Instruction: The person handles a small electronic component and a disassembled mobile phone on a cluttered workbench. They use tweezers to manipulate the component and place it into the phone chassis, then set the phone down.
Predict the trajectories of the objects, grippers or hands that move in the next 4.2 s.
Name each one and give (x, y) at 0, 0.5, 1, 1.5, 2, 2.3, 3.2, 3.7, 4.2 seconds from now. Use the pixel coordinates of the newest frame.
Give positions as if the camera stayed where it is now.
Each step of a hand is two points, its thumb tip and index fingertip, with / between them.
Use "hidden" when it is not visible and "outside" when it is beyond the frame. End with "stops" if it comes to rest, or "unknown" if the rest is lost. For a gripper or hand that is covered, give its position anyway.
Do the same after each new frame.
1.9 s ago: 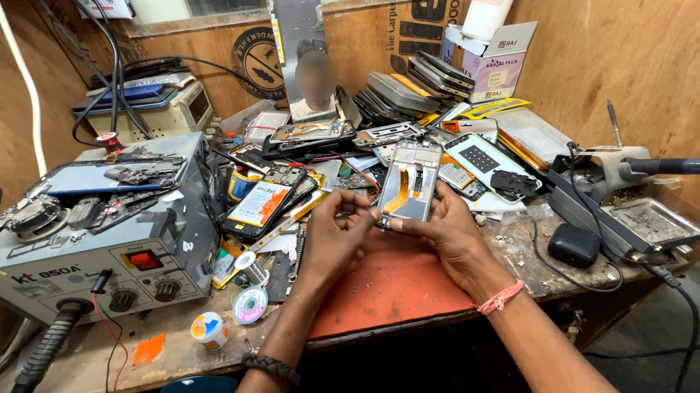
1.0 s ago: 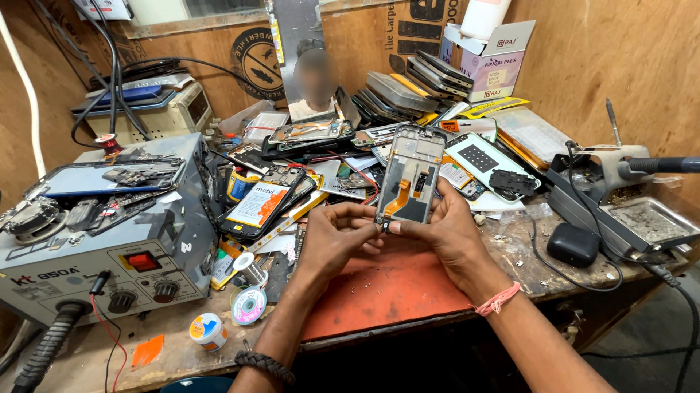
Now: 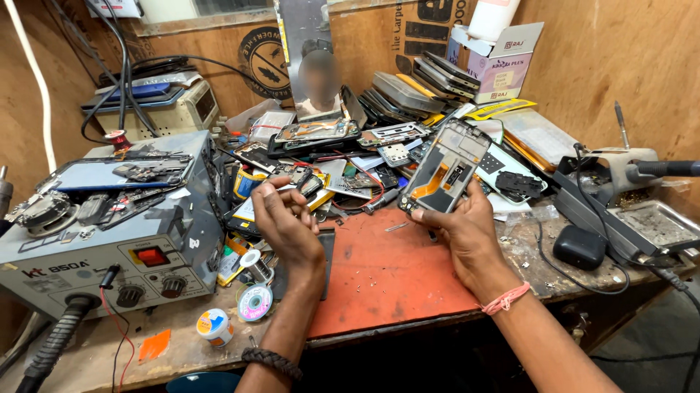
phone chassis with orange flex cable: (444, 170) (420, 182) (410, 181) (413, 180) (412, 179) (413, 178) (411, 179) (418, 179) (413, 184)
left hand: (262, 189)/(289, 183) (383, 220)/(386, 217) (382, 226)/(380, 219) (384, 228)/(383, 220) (380, 224)/(386, 218) (381, 223)/(387, 213) (379, 220)/(379, 218) (382, 222)/(382, 224) (369, 212)/(377, 214)
right hand: (416, 215)/(439, 171) (401, 233)/(415, 186) (394, 236)/(404, 184) (395, 233)/(407, 182) (395, 225)/(407, 182) (399, 230)/(408, 182) (396, 235)/(405, 181) (394, 233)/(404, 189) (406, 204)/(402, 197)

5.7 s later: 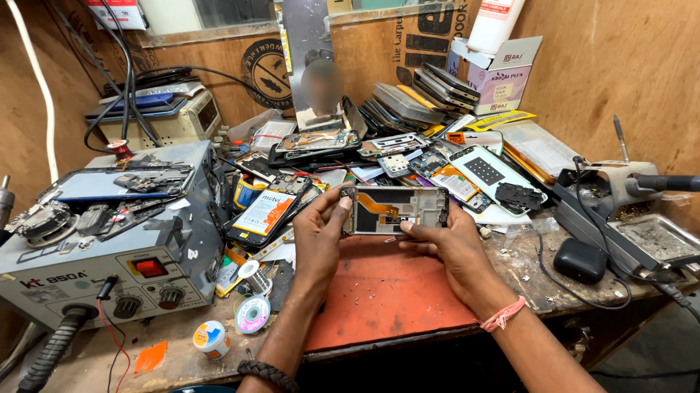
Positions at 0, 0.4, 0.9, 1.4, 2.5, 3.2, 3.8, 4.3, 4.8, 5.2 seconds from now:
phone chassis with orange flex cable: (395, 211) (391, 212) (390, 213) (391, 213) (387, 215) (388, 216) (390, 216) (391, 215) (401, 198) (417, 195)
left hand: (347, 200)/(351, 183) (342, 199)/(347, 189) (355, 203)/(350, 189) (344, 203)/(349, 189) (342, 204)/(347, 199) (342, 205)/(348, 201) (341, 207)/(348, 199) (340, 209)/(350, 202) (357, 208)/(365, 206) (363, 209)/(362, 200)
right hand: (405, 226)/(411, 204) (403, 226)/(411, 212) (402, 227)/(410, 212) (402, 227)/(410, 212) (399, 229)/(406, 214) (400, 230)/(407, 216) (399, 230)/(409, 215) (403, 228)/(418, 208) (415, 211)/(428, 196) (416, 210)/(414, 208)

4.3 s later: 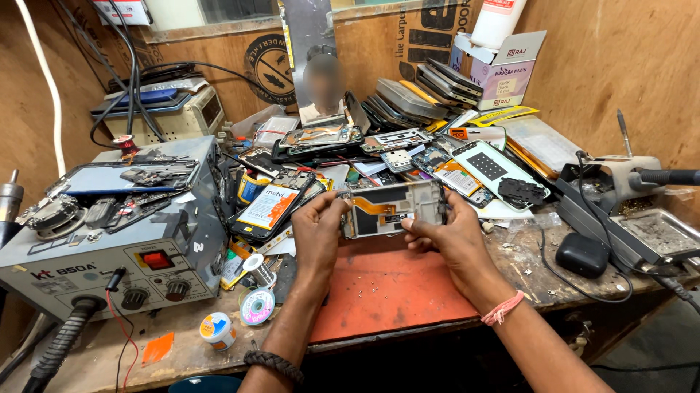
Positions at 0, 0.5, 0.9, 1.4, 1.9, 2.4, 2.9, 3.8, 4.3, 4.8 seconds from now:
phone chassis with orange flex cable: (394, 210) (404, 193) (420, 189) (424, 196) (432, 191) (421, 201) (414, 208) (408, 207) (409, 203) (404, 200)
small phone circuit board: hidden hidden hidden (359, 186) (359, 186) (359, 186) (359, 186) (359, 186) (365, 188) (343, 179)
left hand: (343, 203)/(352, 197) (359, 203)/(367, 200) (366, 203)/(365, 195) (310, 182)/(337, 234) (382, 234)/(377, 233) (378, 222)/(370, 208) (354, 216)/(355, 205) (354, 199)/(350, 195) (354, 202)/(348, 187) (336, 183)/(320, 175)
right hand: (406, 223)/(420, 203) (418, 206)/(430, 190) (418, 205)/(416, 203) (428, 205)/(425, 200) (437, 198)/(434, 194) (433, 208)/(426, 201) (428, 220)/(417, 208) (421, 215)/(426, 179) (419, 209)/(428, 181) (412, 209)/(419, 179)

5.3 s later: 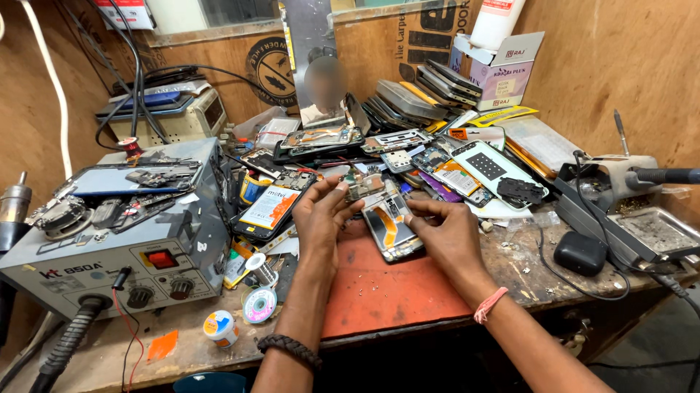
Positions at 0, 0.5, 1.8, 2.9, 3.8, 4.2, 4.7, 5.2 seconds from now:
small phone circuit board: (365, 187) (364, 175) (368, 200) (380, 211) (356, 205) (364, 209) (371, 213) (372, 211)
dark metal tweezers: hidden hidden (423, 222) hidden (416, 214) (431, 192) (443, 193) (443, 194)
left hand: (342, 186)/(342, 180) (342, 180)/(341, 177) (378, 199)/(367, 186) (398, 216)/(394, 212) (370, 198)/(368, 200) (378, 203)/(377, 203) (383, 208)/(381, 205) (384, 210)/(380, 207)
right hand: (407, 217)/(409, 199) (424, 205)/(409, 194) (445, 220)/(452, 215) (407, 211)/(407, 208) (421, 228)/(432, 223) (426, 194)/(435, 193) (453, 182)/(432, 187) (419, 195)/(421, 177)

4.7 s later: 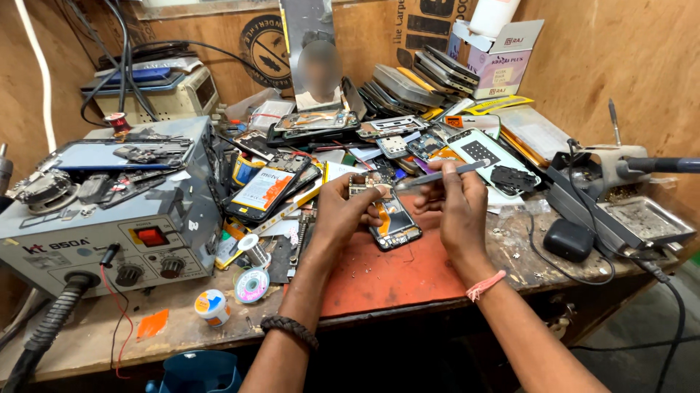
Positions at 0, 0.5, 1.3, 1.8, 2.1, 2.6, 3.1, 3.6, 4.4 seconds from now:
dark metal tweezers: (441, 175) (441, 175) (425, 186) (426, 186) (431, 182) (433, 182) (431, 190) (438, 185) hidden
right hand: (451, 164)/(430, 169) (416, 176)/(420, 158) (403, 189)/(397, 173) (404, 189)/(398, 176) (408, 184)/(401, 178) (409, 184)/(403, 175) (407, 192)/(403, 190) (418, 178)/(417, 177) (464, 353)/(453, 358)

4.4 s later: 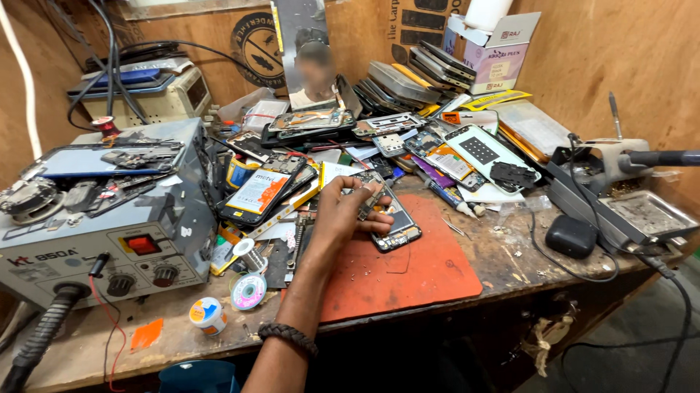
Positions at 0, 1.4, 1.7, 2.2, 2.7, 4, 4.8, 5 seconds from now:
small phone circuit board: (367, 200) (365, 195) (370, 200) (366, 201) (361, 196) (370, 195) (369, 185) (369, 184)
dark metal tweezers: hidden hidden hidden (477, 278) (394, 204) (454, 166) (434, 178) (432, 181)
right hand: (466, 355)/(454, 361) outside (451, 381)/(446, 376) (445, 292)/(451, 285) (396, 218)/(405, 210) (457, 134)/(429, 165) (406, 180)/(405, 167) (404, 184)/(403, 168)

